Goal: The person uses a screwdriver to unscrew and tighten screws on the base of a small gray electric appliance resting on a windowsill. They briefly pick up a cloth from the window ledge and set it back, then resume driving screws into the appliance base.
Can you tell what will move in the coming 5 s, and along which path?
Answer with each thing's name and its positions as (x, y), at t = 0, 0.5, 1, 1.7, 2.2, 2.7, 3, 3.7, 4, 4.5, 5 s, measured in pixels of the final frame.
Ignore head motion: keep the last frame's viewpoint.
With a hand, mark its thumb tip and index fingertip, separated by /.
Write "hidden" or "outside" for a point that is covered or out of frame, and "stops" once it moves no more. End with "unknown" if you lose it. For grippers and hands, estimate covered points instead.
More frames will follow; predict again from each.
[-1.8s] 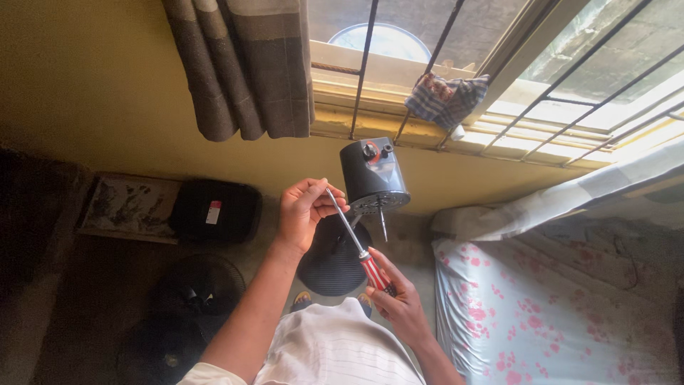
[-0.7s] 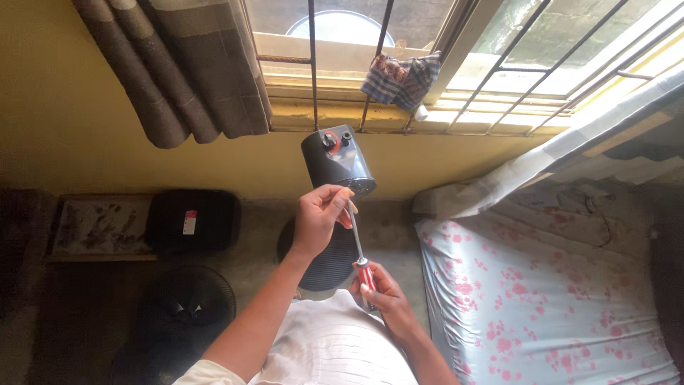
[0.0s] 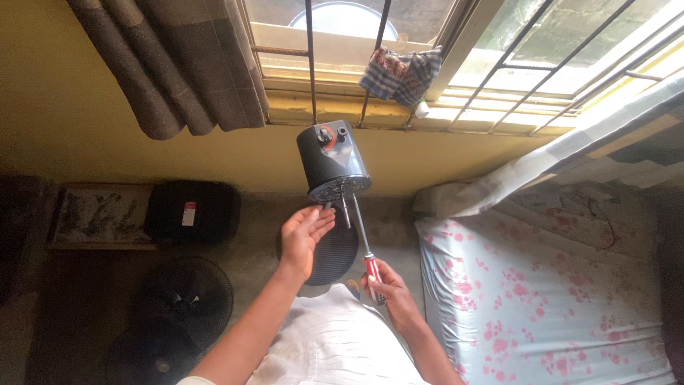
screwdriver with red and white handle: (369, 257) (366, 253) (364, 251) (365, 244) (365, 241) (358, 243) (358, 243) (358, 243) (361, 240) (362, 237) (364, 234)
left hand: (314, 211)/(322, 208) (323, 209)/(341, 207) (331, 218)/(344, 218) (356, 228)/(368, 232) (360, 223)/(363, 227) (356, 217)/(358, 223) (355, 217)/(359, 221) (352, 217)/(359, 217) (344, 210)/(349, 203) (341, 206)/(347, 207) (346, 203)/(340, 195)
right hand: (369, 278)/(364, 261) (366, 274)/(360, 257) (366, 271)/(358, 257) (374, 255)/(368, 262) (380, 255)/(366, 258) (370, 258)/(365, 259) (368, 261)/(363, 259) (366, 258)/(360, 255) (360, 253)/(363, 247) (377, 245)/(366, 253) (367, 250)/(366, 245)

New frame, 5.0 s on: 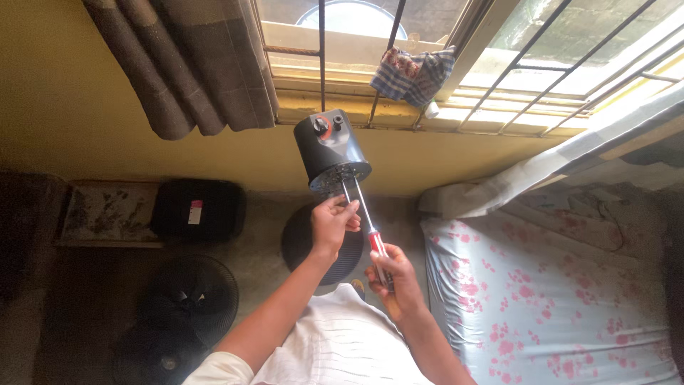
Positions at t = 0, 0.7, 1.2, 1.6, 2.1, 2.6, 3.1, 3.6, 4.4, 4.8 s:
screwdriver with red and white handle: (373, 235) (375, 237) (378, 244) (371, 243) (367, 240) (362, 241) (353, 235) stops
left hand: (355, 204)/(348, 195) (351, 211)/(348, 191) (356, 206)/(346, 188) (353, 208)/(345, 189) (344, 204)/(352, 202) (361, 224)/(365, 228) (354, 216)/(356, 222) (351, 213)/(355, 218) (342, 216)/(356, 218) (340, 213)/(356, 216)
right hand: (376, 251)/(375, 247) (386, 247)/(377, 234) (385, 258)/(378, 242) (375, 256)/(372, 238) (381, 254)/(369, 239) (357, 259)/(370, 249) (357, 251)/(358, 245) (358, 249)/(357, 244) (365, 241)/(344, 246) (360, 247)/(353, 247)

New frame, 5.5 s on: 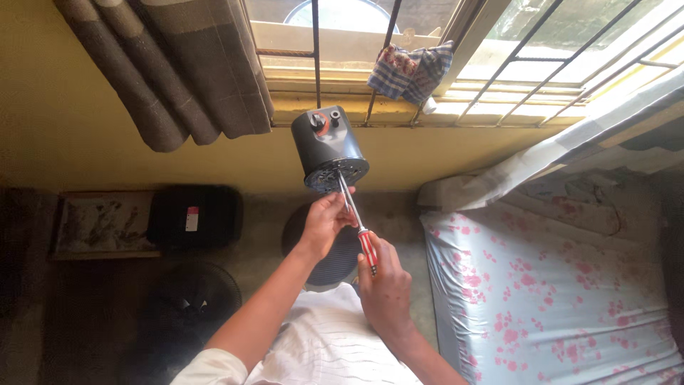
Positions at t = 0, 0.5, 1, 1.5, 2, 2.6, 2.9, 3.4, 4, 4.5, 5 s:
screwdriver with red and white handle: (362, 232) (361, 224) (361, 226) (363, 226) (358, 213) (360, 225) (360, 224) (362, 226) (375, 245) (366, 255) (359, 258)
left hand: (340, 195)/(354, 193) (346, 192)/(351, 197) (347, 189)/(353, 191) (348, 192)/(354, 198) (342, 179)/(352, 180) (345, 183)/(352, 188) (343, 180)/(351, 186) (352, 175)/(358, 177) (346, 184)/(360, 182) (338, 199)/(354, 191) (325, 207)/(334, 202)
right hand: (362, 256)/(369, 233) (377, 241)/(362, 227) (365, 248)/(372, 235) (362, 236)/(366, 213) (361, 233)/(364, 223) (365, 238)/(364, 217) (375, 231)/(353, 222) (374, 241)/(358, 238) (390, 259)/(369, 254) (378, 269)/(364, 264) (371, 271)/(358, 265)

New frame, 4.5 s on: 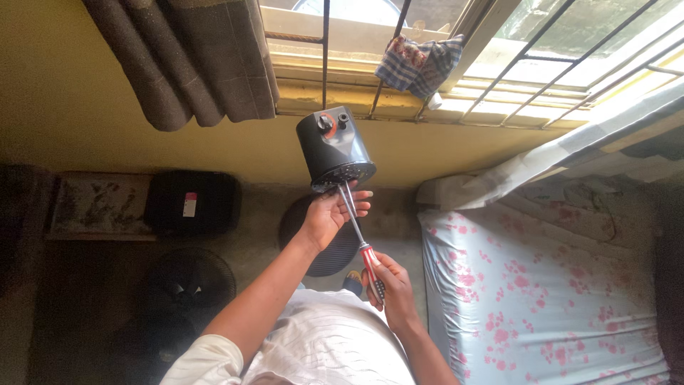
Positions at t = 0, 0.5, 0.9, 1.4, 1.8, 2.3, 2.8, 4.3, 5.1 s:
screwdriver with red and white handle: (364, 247) (357, 249) (355, 248) (354, 248) (355, 248) (349, 243) (340, 243) stops
left hand: (339, 189)/(355, 183) (325, 197)/(334, 193) (325, 195)/(334, 192) (325, 197)/(333, 193) (327, 195)/(334, 191) (327, 198)/(342, 201) (330, 204)/(341, 212) (330, 207)/(337, 209) (333, 211)/(339, 215)
right hand: (375, 261)/(362, 256) (369, 263)/(355, 256) (366, 259)/(352, 253) (365, 259)/(351, 254) (365, 258)/(351, 253) (362, 249)/(350, 263) (348, 253)/(339, 261) (346, 245)/(336, 254) (349, 240)/(332, 255)

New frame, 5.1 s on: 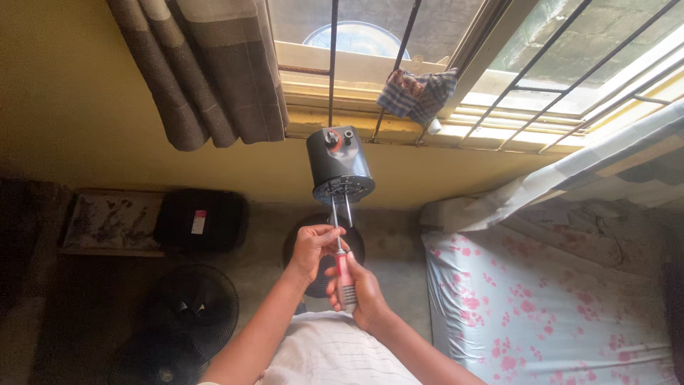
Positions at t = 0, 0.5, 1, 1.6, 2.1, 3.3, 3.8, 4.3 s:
screwdriver with red and white handle: (341, 256) (342, 253) (343, 257) (349, 261) (362, 257) stops
left hand: (337, 229)/(343, 232) (340, 231)/(342, 233) (324, 207)/(334, 205) (324, 204)/(334, 199) (329, 208)/(338, 199) (354, 215)/(354, 206) (352, 203)/(354, 196) (350, 205)/(353, 198)
right hand: (352, 258)/(335, 272) (352, 256)/(339, 270) (358, 255)/(341, 267) (360, 263)/(343, 273) (359, 277)/(358, 259) stops

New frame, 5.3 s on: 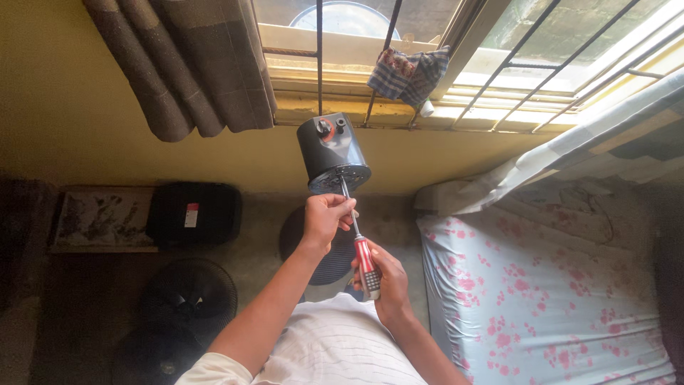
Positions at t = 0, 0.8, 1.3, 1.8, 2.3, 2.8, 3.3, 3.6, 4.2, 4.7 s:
screwdriver with red and white handle: (360, 242) (362, 234) (361, 233) (361, 238) (362, 238) (362, 237) (357, 239) (359, 240) (371, 248) (364, 256)
left hand: (354, 199)/(355, 203) (364, 216)/(364, 226) (359, 219)/(363, 227) (355, 218)/(363, 222) (362, 218)/(363, 229) (357, 218)/(366, 222) (356, 217)/(361, 226) (350, 212)/(362, 208) (331, 188)/(343, 187) (325, 195)/(332, 195)
right hand: (375, 252)/(359, 239) (360, 264)/(373, 245) (375, 261)/(381, 242) (376, 258)/(370, 246) (359, 264)/(369, 243) (384, 252)/(370, 242) (361, 263)/(369, 246) (374, 253)/(365, 250) (373, 267)/(380, 258) (372, 275)/(372, 265)

